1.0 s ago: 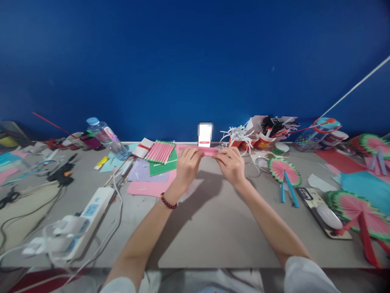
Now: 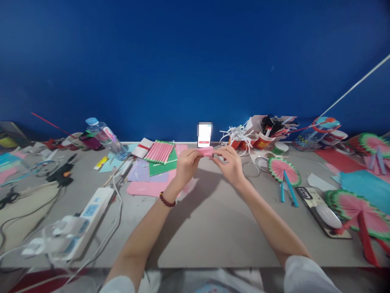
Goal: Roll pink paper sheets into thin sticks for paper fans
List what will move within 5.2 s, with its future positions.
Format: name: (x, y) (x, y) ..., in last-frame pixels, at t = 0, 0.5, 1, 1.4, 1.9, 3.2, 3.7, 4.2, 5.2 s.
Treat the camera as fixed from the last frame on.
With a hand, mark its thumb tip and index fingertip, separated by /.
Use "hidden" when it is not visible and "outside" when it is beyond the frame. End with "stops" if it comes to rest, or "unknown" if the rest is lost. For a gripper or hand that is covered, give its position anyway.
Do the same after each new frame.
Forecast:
folded pink paper strip: (207, 152) (207, 153) (207, 159) (207, 155) (208, 156) (206, 169) (201, 164) (204, 163) (196, 161)
left hand: (202, 155)/(204, 157) (207, 157)/(207, 158) (207, 158)/(209, 156) (205, 156)/(208, 158) (205, 156)/(206, 159) (204, 152)/(202, 153) (196, 147)/(195, 152) (202, 151)/(202, 153) (191, 145)/(191, 149)
right hand: (213, 157)/(210, 154) (211, 159)/(211, 154) (212, 157)/(211, 154) (211, 158)/(210, 155) (211, 159)/(209, 156) (206, 162)/(204, 164) (203, 166)/(199, 167) (205, 164)/(202, 165) (201, 169)/(200, 169)

